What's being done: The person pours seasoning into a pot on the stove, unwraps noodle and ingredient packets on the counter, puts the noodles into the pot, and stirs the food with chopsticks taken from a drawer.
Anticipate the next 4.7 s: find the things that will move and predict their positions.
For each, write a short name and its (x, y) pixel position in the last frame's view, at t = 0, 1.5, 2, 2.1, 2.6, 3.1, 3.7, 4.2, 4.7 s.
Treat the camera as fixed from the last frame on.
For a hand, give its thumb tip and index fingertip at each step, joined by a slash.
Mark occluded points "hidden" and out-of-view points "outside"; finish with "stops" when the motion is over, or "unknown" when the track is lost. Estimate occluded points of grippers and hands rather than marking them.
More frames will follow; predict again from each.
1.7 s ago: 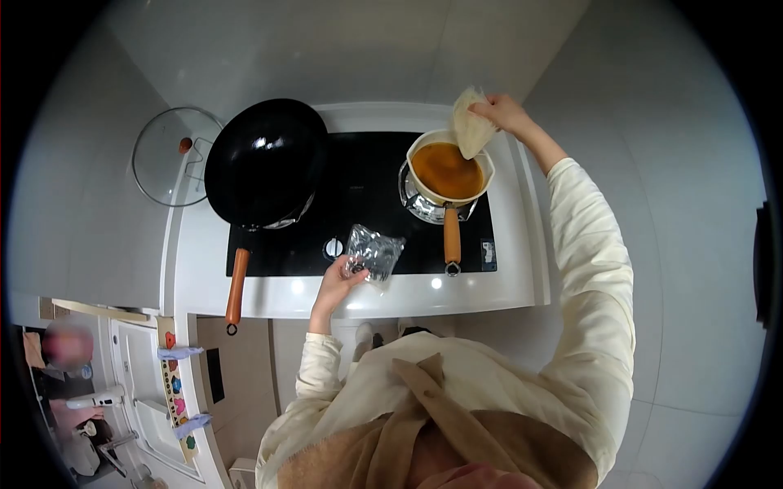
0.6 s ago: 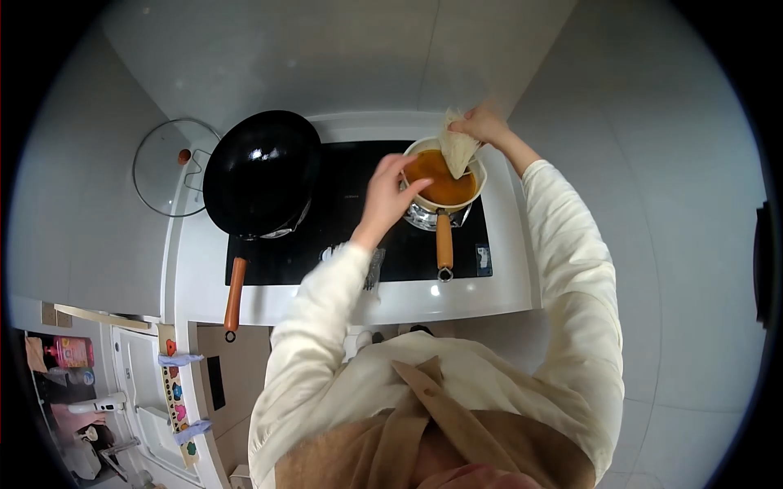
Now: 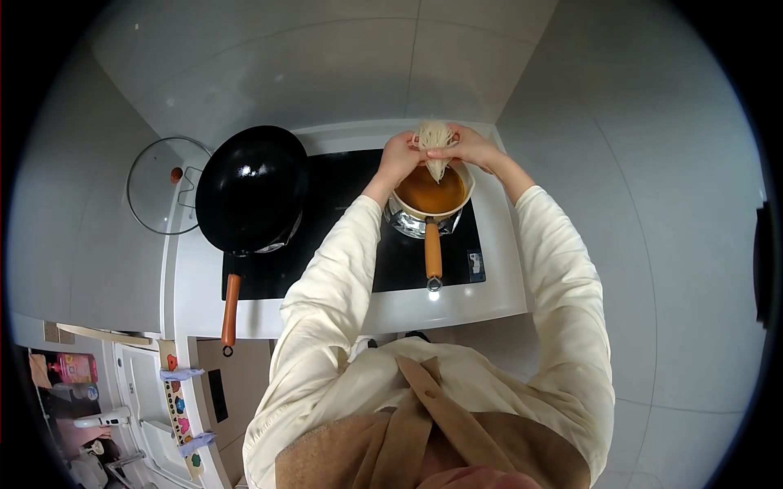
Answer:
bundle of white noodles: (434, 147) (438, 160) (436, 159) (437, 160) (441, 158) (431, 165) (445, 162) (444, 160) (440, 171)
left hand: (430, 152)/(428, 141) (442, 154)/(423, 143) (445, 165)/(425, 138) (445, 168)/(424, 139) (443, 160)/(434, 141) (441, 163)/(435, 143) (448, 174)/(444, 139) (445, 172)/(438, 144) (440, 172)/(433, 157)
right hand: (429, 150)/(432, 135) (443, 162)/(449, 141) (448, 157)/(448, 143) (448, 161)/(447, 144) (447, 180)/(444, 130) (447, 183)/(443, 149) (448, 167)/(452, 153) (452, 168)/(446, 134) (451, 168)/(452, 151)

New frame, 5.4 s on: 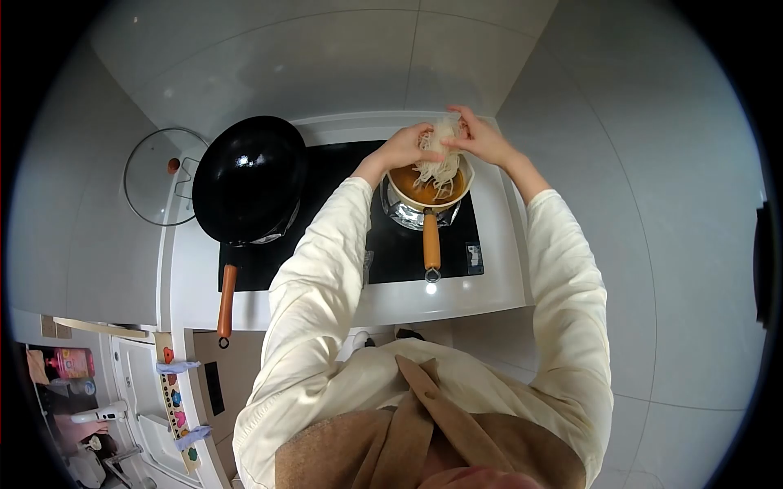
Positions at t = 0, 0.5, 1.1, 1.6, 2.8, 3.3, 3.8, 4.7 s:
bundle of white noodles: (440, 153) (434, 158) (432, 158) (433, 176) (434, 181) (434, 181) (434, 181) hidden
clear printed noodle wrapper: (367, 264) (367, 264) (367, 264) hidden (343, 275) (330, 319) outside outside
left hand: (443, 158)/(435, 129) (443, 147)/(434, 146) (437, 149)/(430, 144) (424, 161)/(424, 154) (358, 300)/(307, 288) (358, 330)/(304, 319) (315, 469)/(272, 483) outside
right hand: (445, 149)/(448, 111) (436, 157)/(435, 118) (439, 148)/(443, 133) (445, 171)/(442, 149) (440, 293)/(439, 283) (401, 273)/(405, 272) (287, 482)/(283, 482) outside

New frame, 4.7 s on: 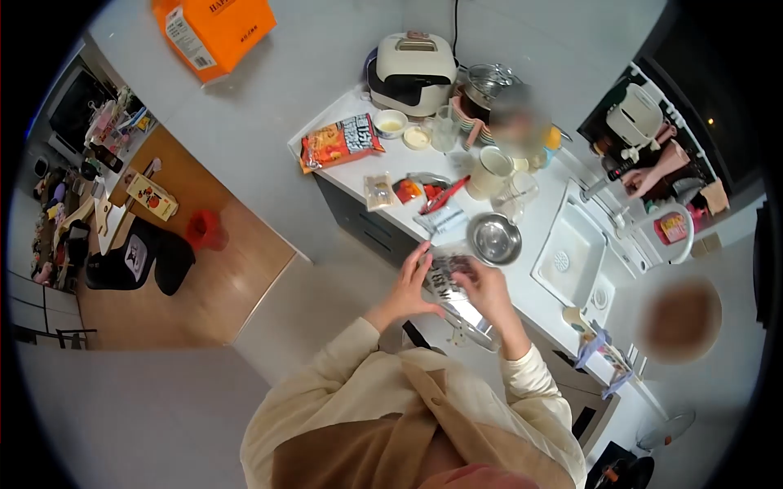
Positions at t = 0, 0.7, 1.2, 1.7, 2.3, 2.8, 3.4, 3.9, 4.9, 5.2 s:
clear printed noodle wrapper: (448, 276) (377, 115) hidden hidden hidden hidden hidden hidden hidden hidden
small clear packet of brown ingredients: (378, 191) (378, 191) (378, 191) (377, 183) (395, 192) (395, 253) (378, 244) (373, 216) (382, 191) (407, 181)
left hand: (441, 307)/(424, 247) (335, 160)/(322, 128) (332, 155)/(317, 127) (349, 165)/(356, 132) (394, 184)/(401, 183) (408, 247)/(407, 249) (396, 226)/(394, 236) (375, 211)/(376, 215) (378, 181)/(380, 180) (403, 168)/(405, 166)
right hand: (457, 277)/(462, 259) (383, 127)/(391, 127) (382, 132)/(400, 133) (374, 190)/(386, 179) (407, 183)/(410, 187) (409, 249)/(415, 249) (396, 249)/(396, 235) (384, 205)/(390, 205) (394, 184)/(398, 189) (521, 235)/(516, 243)

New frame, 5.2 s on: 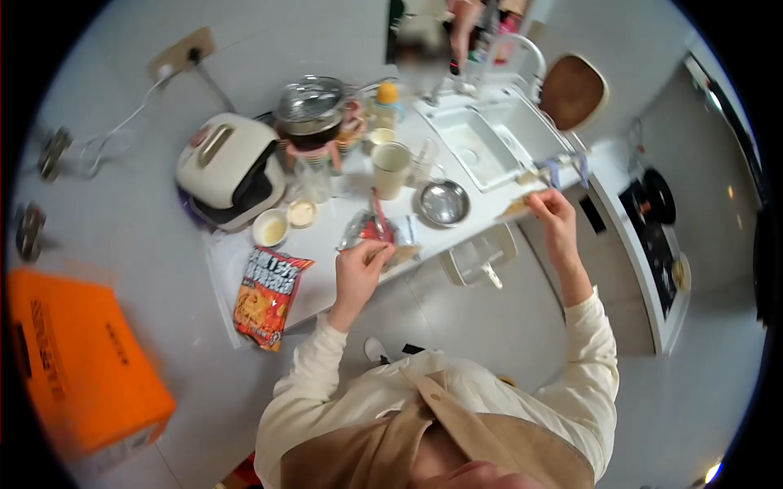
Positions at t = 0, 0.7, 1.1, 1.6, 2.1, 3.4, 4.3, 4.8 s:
small clear packet of brown ingredients: (400, 254) (662, 290) (687, 300) (694, 277) (688, 280) (694, 274) stops
left hand: (388, 251)/(384, 248) (664, 285)/(663, 284) (679, 292)/(681, 279) (663, 237)/(663, 231) (654, 224)/(653, 220) (698, 271)/(697, 268) (696, 275)/(696, 273) (703, 260)/(704, 257)
right hand: (533, 196)/(534, 204) (651, 297)/(648, 291) (687, 305)/(684, 301) (698, 277)/(699, 283) (692, 277)/(694, 278) stops

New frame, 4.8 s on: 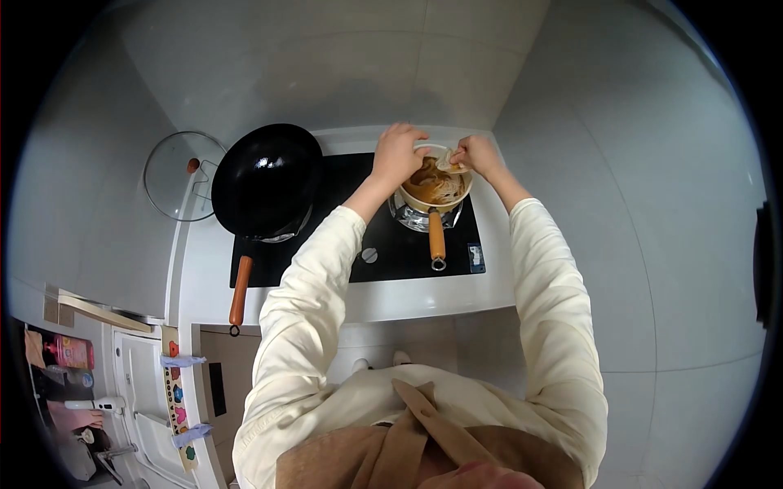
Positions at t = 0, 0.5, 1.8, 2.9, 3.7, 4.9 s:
small clear packet of brown ingredients: (451, 161) (459, 166) (450, 151) (472, 155) (443, 148) (437, 130)
left hand: (427, 148)/(425, 136) (351, 247)/(348, 240) (303, 325)/(299, 318) (307, 440)/(306, 433) (300, 430)/(298, 424) (294, 462)/(291, 456)
right hand: (455, 160)/(461, 154) (453, 152)/(457, 149) (451, 136)/(454, 137) (482, 156)/(470, 158) (443, 146)/(439, 134) (438, 128)/(432, 117)

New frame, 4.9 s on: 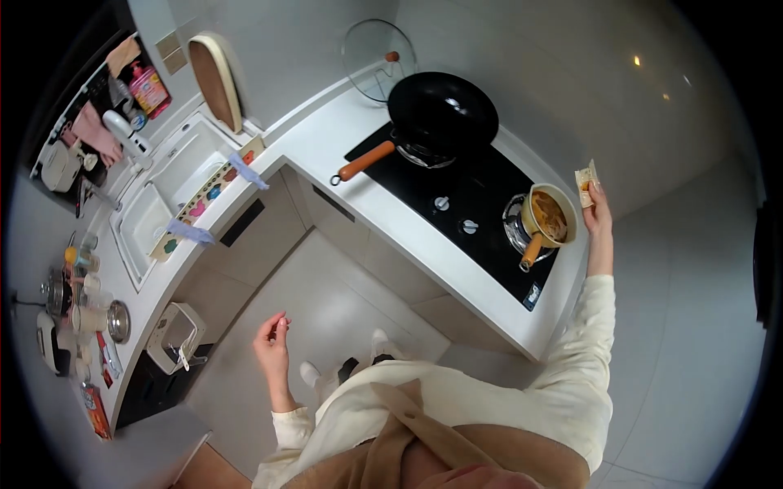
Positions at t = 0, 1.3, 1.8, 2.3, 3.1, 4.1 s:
small clear packet of brown ingredients: (587, 185) (89, 368) (85, 377) (72, 404) hidden hidden
white foil sachet: hidden hidden hidden hidden (80, 396) (94, 380)
left hand: (282, 319)/(283, 313) (96, 388)/(78, 388) (107, 419)/(91, 420) (103, 421)/(90, 424) (104, 425)/(93, 423) (88, 381)/(92, 374)
right hand: (590, 183)/(589, 175) (88, 365)/(87, 360) (84, 374)/(83, 368) (76, 405)/(71, 400) (78, 394)/(73, 390) (88, 376)/(90, 362)

